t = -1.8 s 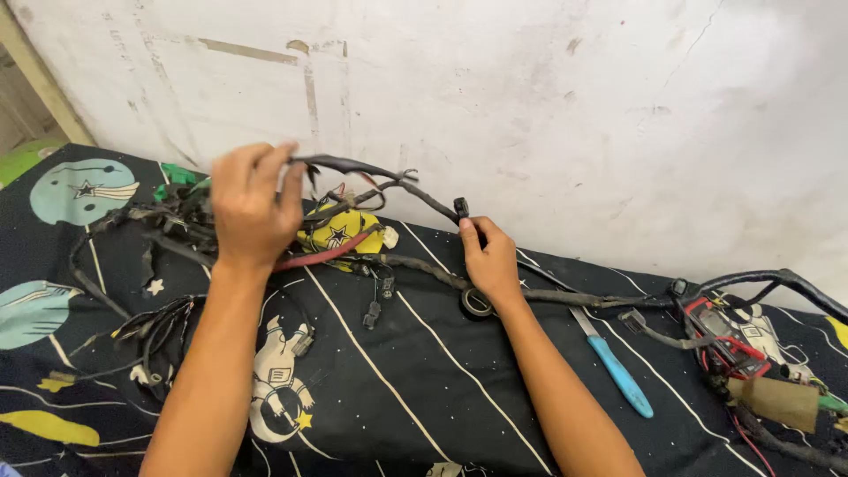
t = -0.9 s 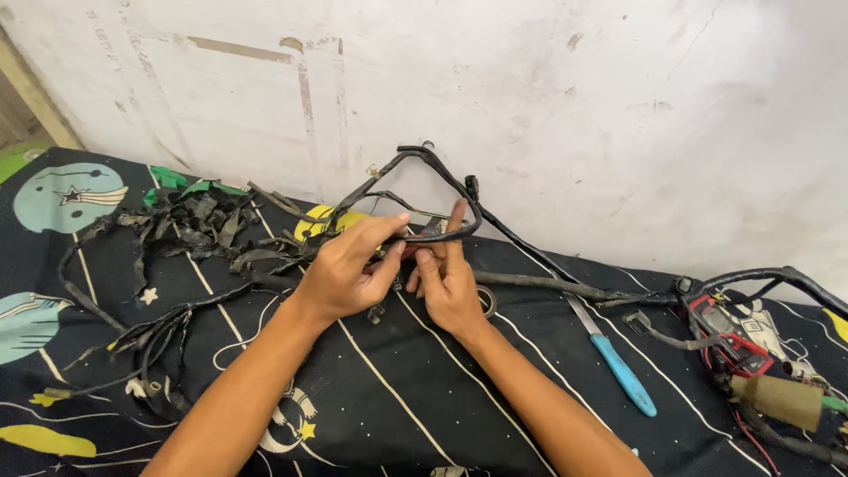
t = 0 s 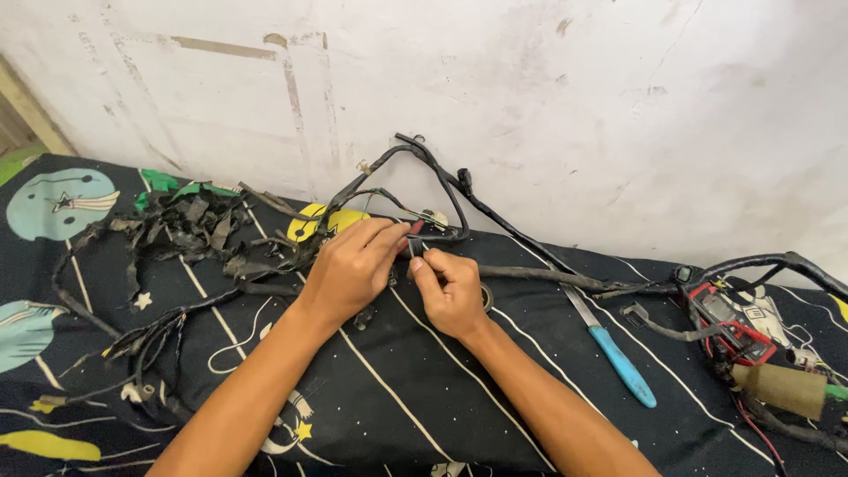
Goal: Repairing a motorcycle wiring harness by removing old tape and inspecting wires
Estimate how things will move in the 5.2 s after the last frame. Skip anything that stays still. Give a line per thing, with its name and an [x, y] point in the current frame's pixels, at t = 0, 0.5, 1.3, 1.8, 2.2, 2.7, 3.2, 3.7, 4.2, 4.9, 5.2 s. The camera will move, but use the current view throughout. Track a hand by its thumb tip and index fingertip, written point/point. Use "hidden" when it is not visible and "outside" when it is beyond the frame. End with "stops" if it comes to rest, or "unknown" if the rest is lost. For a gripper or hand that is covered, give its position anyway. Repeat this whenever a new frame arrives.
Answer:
black motorcycle wiring harness: [417, 252] [426, 250] [412, 251] [406, 250] [412, 249] [415, 248] [415, 251] [409, 256] [414, 260] [399, 262] [405, 266]
blue-handled knife: [610, 347] [610, 347] [610, 347] [610, 347] [610, 347] [610, 347] [610, 347] [610, 347] [602, 338] [527, 361] [460, 323]
left hand: [404, 238]/[409, 226] [413, 250]/[422, 233] [352, 208]/[371, 213] [322, 233]/[351, 206] [391, 243]/[404, 248] [389, 260]/[405, 217] [392, 252]/[404, 205] [392, 250]/[401, 200] [393, 253]/[410, 215] [358, 224]/[365, 198] [336, 218]/[348, 210]
right hand: [416, 256]/[423, 286] [447, 235]/[432, 260] [420, 244]/[414, 228] [430, 235]/[429, 220] [426, 244]/[420, 229] [423, 248]/[416, 236] [445, 256]/[458, 205] [548, 384]/[555, 371] [597, 359]/[617, 336] [549, 391]/[551, 368] [480, 353]/[489, 322]

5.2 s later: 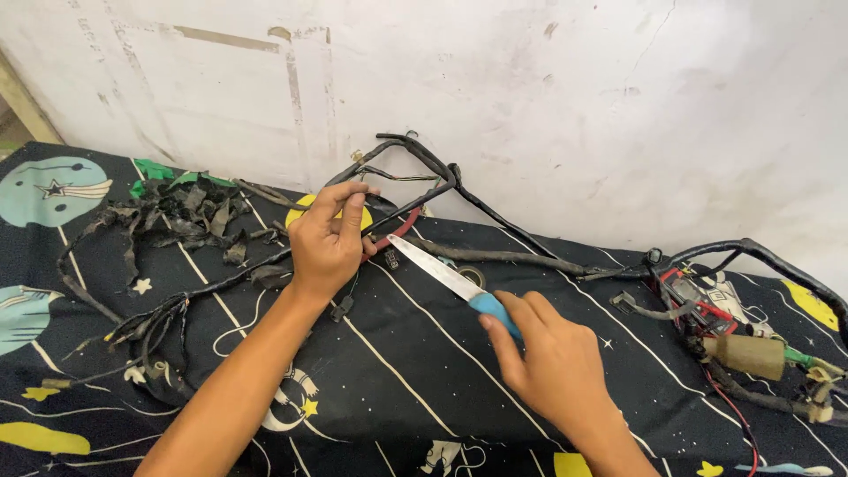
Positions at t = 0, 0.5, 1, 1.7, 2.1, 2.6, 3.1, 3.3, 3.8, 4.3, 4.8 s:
blue-handled knife: [470, 294] [444, 267] [521, 185] [552, 323] [563, 326] stops
scrap of old black tape: hidden hidden hidden hidden hidden hidden hidden [417, 227] [367, 229] [191, 165] hidden
left hand: [355, 198]/[364, 191] [369, 217]/[364, 202] [384, 234]/[378, 231] [378, 207]/[383, 195] [410, 232]/[411, 223] [411, 226]/[405, 197] [412, 229]/[421, 208] [411, 236]/[419, 224] [392, 212]/[395, 216] [212, 136]/[204, 175] [324, 177]/[316, 187]
right hand: [487, 323]/[494, 296] [455, 293]/[474, 271] [520, 200]/[542, 211] [560, 332]/[571, 313] [431, 256]/[423, 245] [412, 239]/[410, 222] [422, 229]/[442, 219] [422, 232]/[428, 227] [436, 229]/[439, 221] [466, 258]/[429, 248] [446, 238]/[459, 261]

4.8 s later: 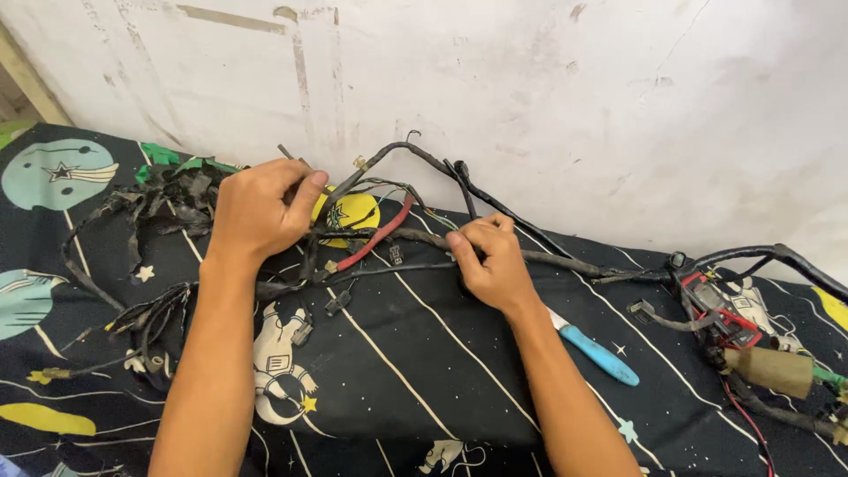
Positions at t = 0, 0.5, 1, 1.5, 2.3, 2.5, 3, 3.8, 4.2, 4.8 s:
black motorcycle wiring harness: [413, 235] [426, 237] [406, 232] [414, 233] [428, 223] [429, 215] [418, 221] [427, 227] [432, 236] [427, 235]
left hand: [322, 172]/[315, 182] [420, 254]/[424, 240] [440, 302]/[432, 301] [450, 329]/[453, 307] [401, 207]/[435, 157] [404, 128]/[440, 153] [413, 163]/[381, 189] [409, 209]/[378, 211] [442, 269]/[411, 255] [409, 226]/[419, 235]
right hand: [451, 237]/[463, 261] [455, 214]/[465, 253] [453, 232]/[460, 207] [475, 221]/[472, 215] [461, 237]/[452, 234] [438, 236]/[429, 234] [431, 231]/[420, 226] [423, 257]/[423, 237] [427, 289]/[426, 238] [445, 227]/[445, 154]

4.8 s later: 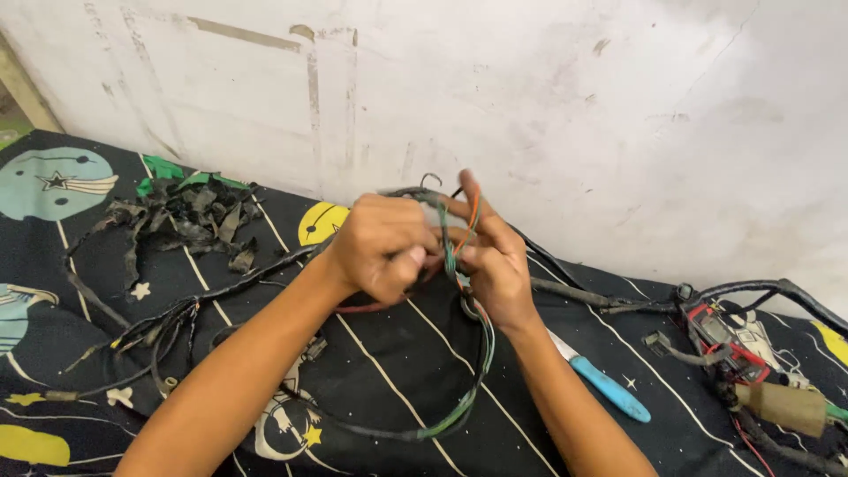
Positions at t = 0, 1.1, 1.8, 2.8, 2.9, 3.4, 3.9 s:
black motorcycle wiring harness: [444, 262] [452, 264] [451, 262] [444, 263] [448, 264] [460, 260] [464, 260]
roll of black electrical tape: [473, 305] [473, 305] [491, 299] [493, 257] [492, 254] [488, 268] [487, 262]
left hand: [428, 254]/[436, 263] [447, 245]/[477, 245] [447, 219]/[455, 207] [478, 268]/[497, 232] [481, 267]/[491, 237] [478, 300]/[476, 275] [486, 287]/[480, 274]
right hand: [462, 254]/[462, 179] [472, 226]/[463, 192] [490, 319]/[486, 309] [506, 298]/[488, 260] [495, 299]/[487, 262] [489, 292]/[486, 288] [487, 297]/[489, 283]

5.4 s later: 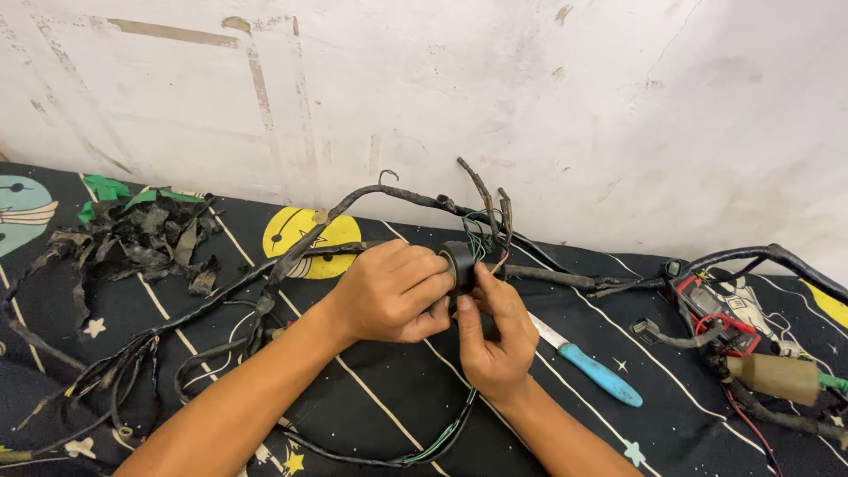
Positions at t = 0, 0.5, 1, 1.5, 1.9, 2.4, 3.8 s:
left hand: [446, 290]/[448, 281] [444, 292]/[447, 279] [450, 296]/[455, 263] [461, 288]/[462, 266] [449, 282]/[466, 260] [449, 271]/[465, 256] [467, 287]/[462, 267]
right hand: [465, 302]/[483, 271] [462, 302]/[481, 279] [472, 294]/[486, 259] [469, 293]/[490, 247] [460, 294]/[498, 252] [462, 294]/[489, 257] [461, 293]/[468, 281]

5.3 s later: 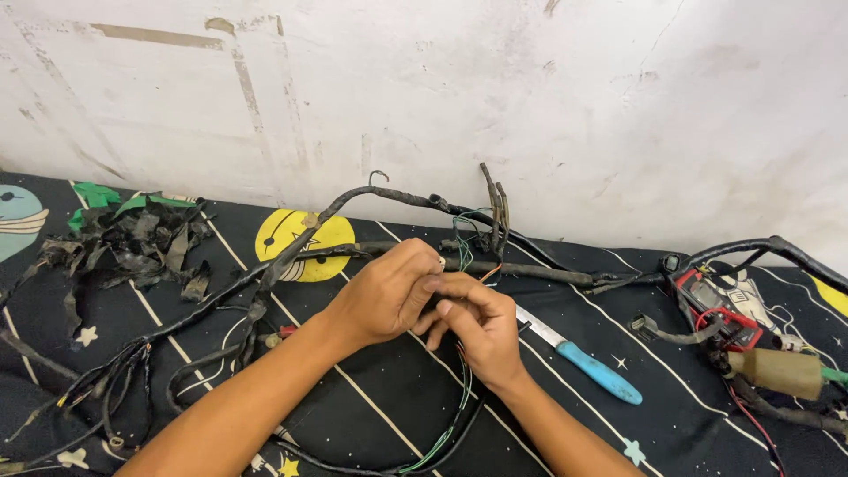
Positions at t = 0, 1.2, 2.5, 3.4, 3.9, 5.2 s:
roll of black electrical tape: hidden hidden [471, 269] [457, 262] [463, 258] [453, 259]
left hand: [440, 279]/[439, 278] [452, 288]/[434, 289] [442, 273]/[451, 256] [431, 273]/[436, 262] [438, 258]/[447, 251] [434, 272]/[430, 267]
right hand: [441, 303]/[427, 288] [454, 305]/[437, 301] [452, 289]/[455, 276] [449, 283]/[449, 273] [454, 275]/[454, 265] [446, 277]/[433, 263]

